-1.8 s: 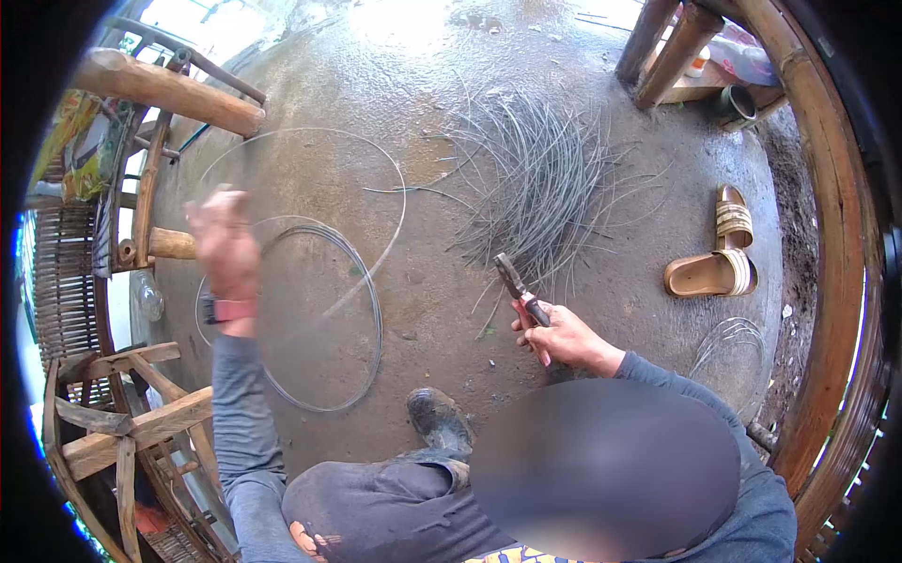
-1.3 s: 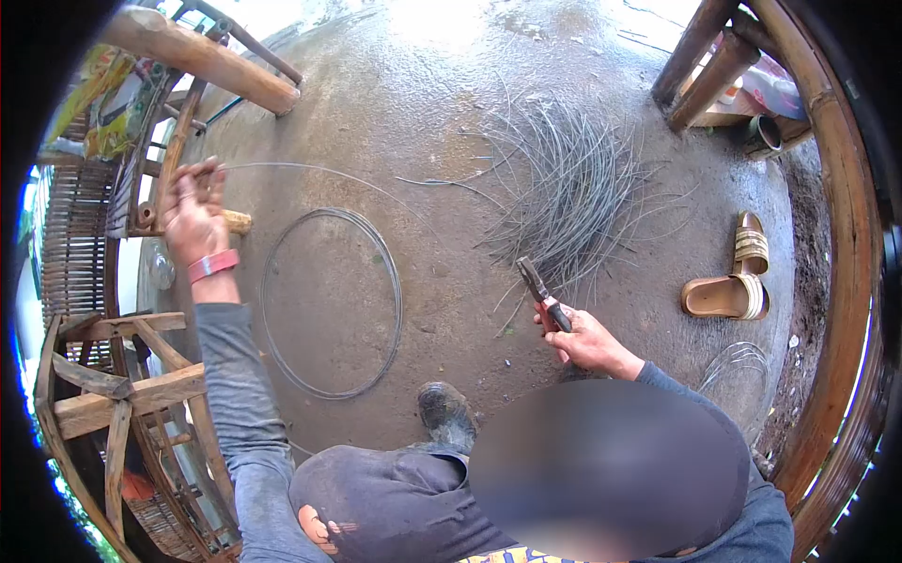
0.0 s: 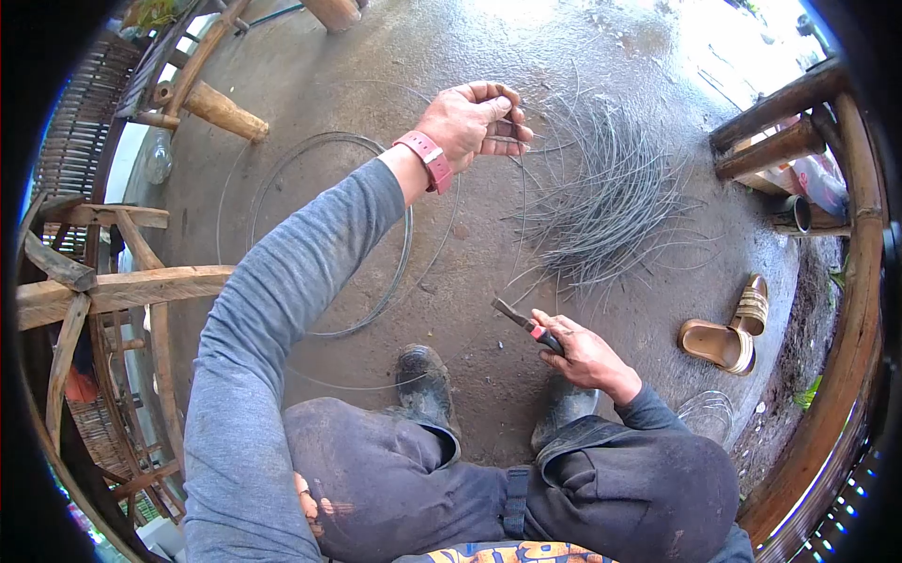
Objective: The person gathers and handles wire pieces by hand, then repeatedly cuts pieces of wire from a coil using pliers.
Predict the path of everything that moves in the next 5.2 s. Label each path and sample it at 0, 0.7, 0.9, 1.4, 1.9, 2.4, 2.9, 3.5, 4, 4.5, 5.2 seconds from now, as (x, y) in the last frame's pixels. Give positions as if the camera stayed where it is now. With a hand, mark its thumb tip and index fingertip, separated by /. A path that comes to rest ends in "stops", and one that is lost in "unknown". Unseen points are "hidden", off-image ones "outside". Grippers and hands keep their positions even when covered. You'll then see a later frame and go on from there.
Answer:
pliers with red and black handles: (533, 328) (549, 304) (556, 296) (538, 318) (536, 321) (542, 315) (547, 310) (550, 302) (561, 303) (545, 310) (634, 261)
coil of thin metal wire: (331, 235) (345, 227) (348, 228) (350, 228) (353, 228) stops
left hand: (505, 97)/(517, 102) (507, 335)/(504, 328) (498, 322)/(507, 308) (494, 322)/(508, 310) (495, 326)/(509, 315) (497, 322)/(511, 312) (506, 313)/(519, 303) (499, 300)/(511, 288) (500, 277)/(509, 263) (518, 282)/(511, 269) (485, 289)/(490, 284)
right hand: (545, 357)/(536, 311) (552, 338)/(553, 308) (557, 334)/(558, 302) (544, 349)/(543, 312) (547, 354)/(542, 331) (550, 351)/(542, 327) (552, 342)/(549, 320) (562, 337)/(561, 309) (557, 341)/(550, 325) (549, 349)/(543, 316) (622, 292)/(623, 271)

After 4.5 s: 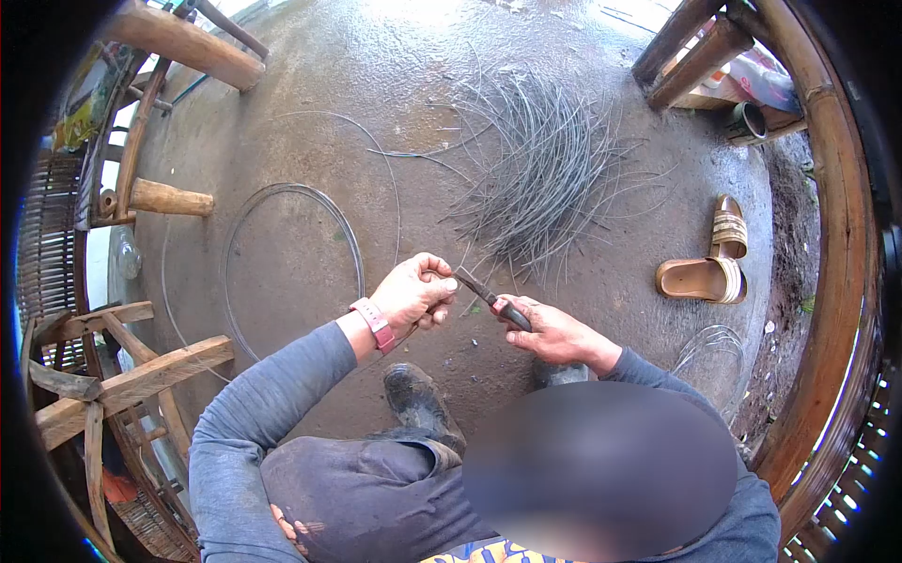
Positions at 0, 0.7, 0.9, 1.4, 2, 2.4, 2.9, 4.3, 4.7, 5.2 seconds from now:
pliers with red and black handles: (495, 301) (578, 223) (538, 262) (497, 296) (495, 299) (501, 298) (502, 294) (496, 298) (523, 263) (576, 226)
left hand: (455, 283)/(448, 272) (432, 298)/(437, 290) (422, 283)/(429, 275) (461, 289)/(465, 281) (464, 293)/(467, 285) (471, 293)/(474, 286) (460, 280)/(463, 271) (455, 272)/(446, 250) (451, 292)/(445, 272) (427, 292)/(433, 282)
right hand: (508, 338)/(496, 307) (574, 258)/(571, 237) (542, 297)/(532, 272) (507, 331)/(494, 299) (505, 336)/(493, 312) (510, 334)/(503, 318) (511, 331)/(496, 308) (506, 332)/(497, 300) (529, 296)/(524, 274) (567, 258)/(571, 234)

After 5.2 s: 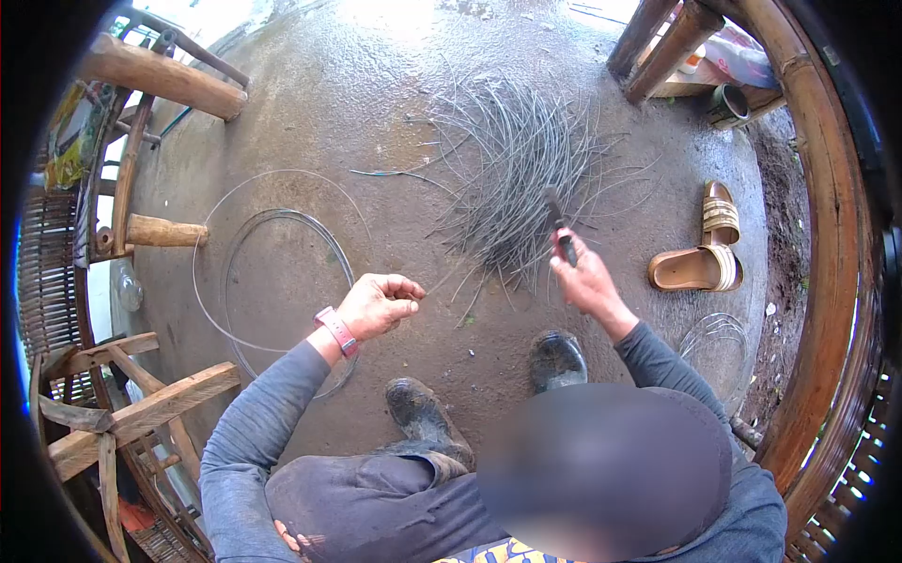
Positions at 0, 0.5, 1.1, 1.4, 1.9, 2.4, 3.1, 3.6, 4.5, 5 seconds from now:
pliers with red and black handles: (561, 229) (488, 301) (486, 302) (493, 302) (493, 301) (512, 270) (499, 300) (504, 288) (535, 241) (400, 195)
coil of thin metal wire: (289, 301) (291, 304) (287, 307) (288, 307) (290, 304) (292, 302) (293, 304) (288, 307) (290, 306) (253, 325)
left hand: (417, 308)/(422, 297) (444, 300)/(446, 291) (454, 306)/(458, 296) (461, 304)/(464, 294) (443, 294)/(446, 284) (446, 296)/(448, 283) (395, 278)/(403, 266) (79, 222)/(77, 211) unknown
right hand: (554, 262)/(557, 238) (495, 333)/(486, 304) (500, 338)/(491, 314) (503, 338)/(495, 319) (503, 340)/(488, 320) (519, 309)/(512, 277) (504, 334)/(497, 319) (510, 327)/(497, 309) (535, 278)/(528, 260) (398, 213)/(401, 194)

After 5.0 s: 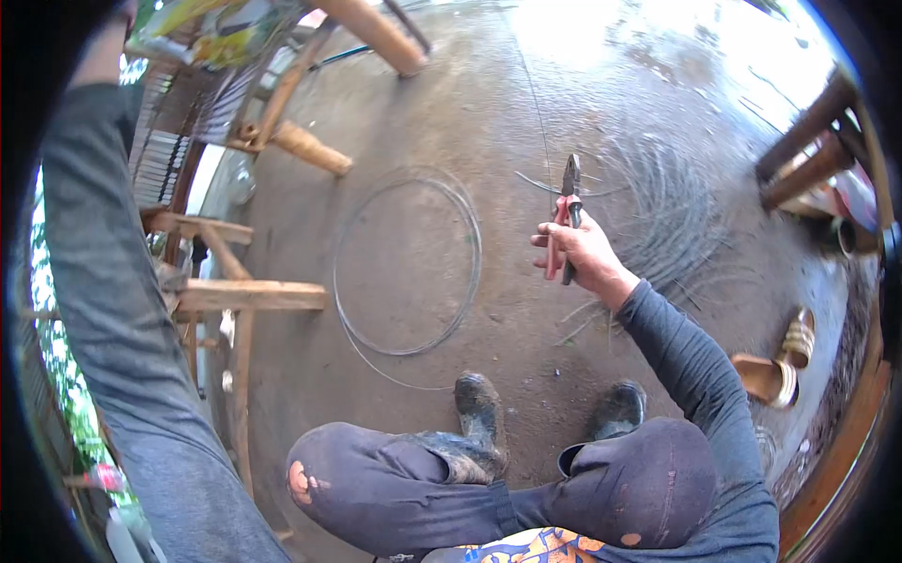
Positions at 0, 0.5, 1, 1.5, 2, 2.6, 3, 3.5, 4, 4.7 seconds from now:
pliers with red and black handles: (567, 214) (581, 270) (592, 329) (623, 329) (578, 360) (593, 333) (602, 340) (610, 331) (626, 322) (599, 349)
coil of thin metal wire: (407, 265) (424, 253) (441, 240) (467, 260) (464, 260) (450, 249) (476, 252) (502, 267) (528, 277) (499, 264)

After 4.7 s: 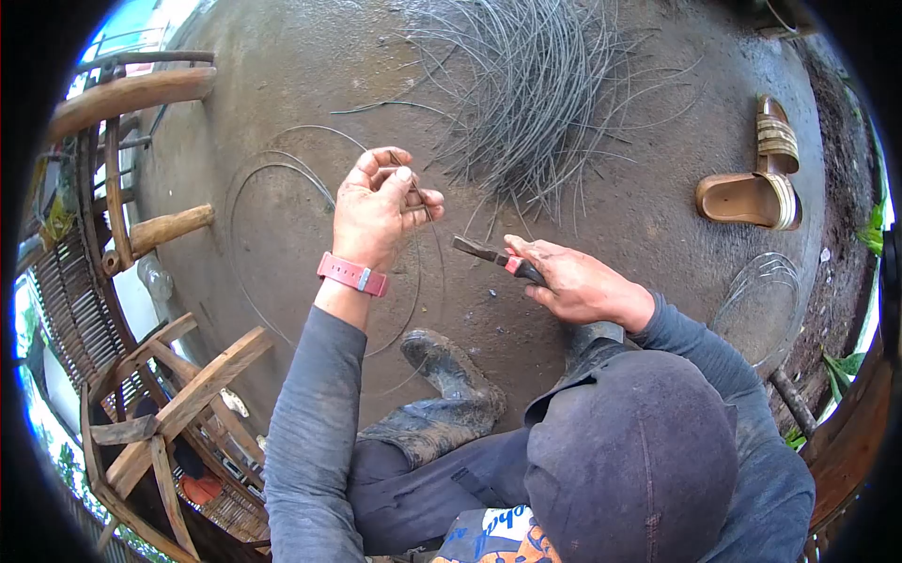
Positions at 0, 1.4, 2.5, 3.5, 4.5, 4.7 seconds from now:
pliers with red and black handles: (507, 262) (553, 165) (512, 225) (521, 217) (494, 275) (491, 287)
coil of thin metal wire: (310, 259) (292, 254) (288, 251) (287, 254) (290, 258) (291, 261)
left hand: (407, 168)/(410, 156) (484, 230)/(485, 217) (477, 235)/(483, 225) (468, 216)/(472, 208) (402, 158)/(401, 151) (383, 149)/(380, 143)
right hand: (531, 291)/(512, 239) (565, 206)/(560, 173) (537, 264)/(524, 239) (543, 246)/(536, 212) (521, 308)/(499, 256) (519, 316)/(491, 265)

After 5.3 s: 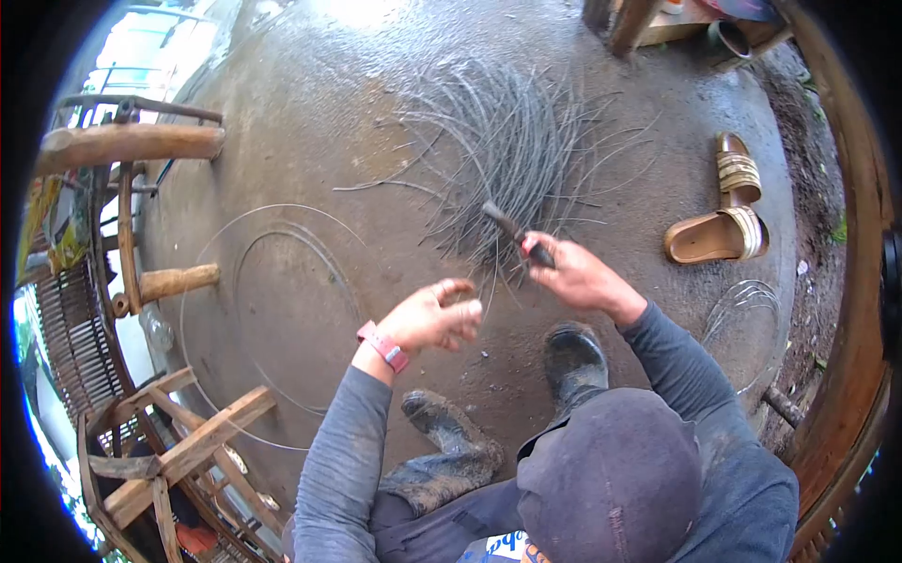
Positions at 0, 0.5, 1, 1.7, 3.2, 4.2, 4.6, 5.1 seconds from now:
pliers with red and black handles: (523, 238) (527, 231) (511, 270) (510, 281) (515, 273) (497, 294) (511, 265) (563, 189)
left hand: (473, 302)/(468, 287) (478, 299)/(482, 293) (474, 304)/(478, 298) (471, 311)/(475, 305) (457, 298)/(461, 291) (451, 278)/(453, 252) (461, 297)/(460, 266) (448, 293)/(450, 286)
right hand: (533, 274)/(524, 252) (541, 263)/(529, 225) (531, 299)/(514, 269) (533, 309)/(517, 286) (532, 304)/(517, 279) (517, 329)/(503, 289) (530, 294)/(517, 269) (570, 225)/(563, 202)

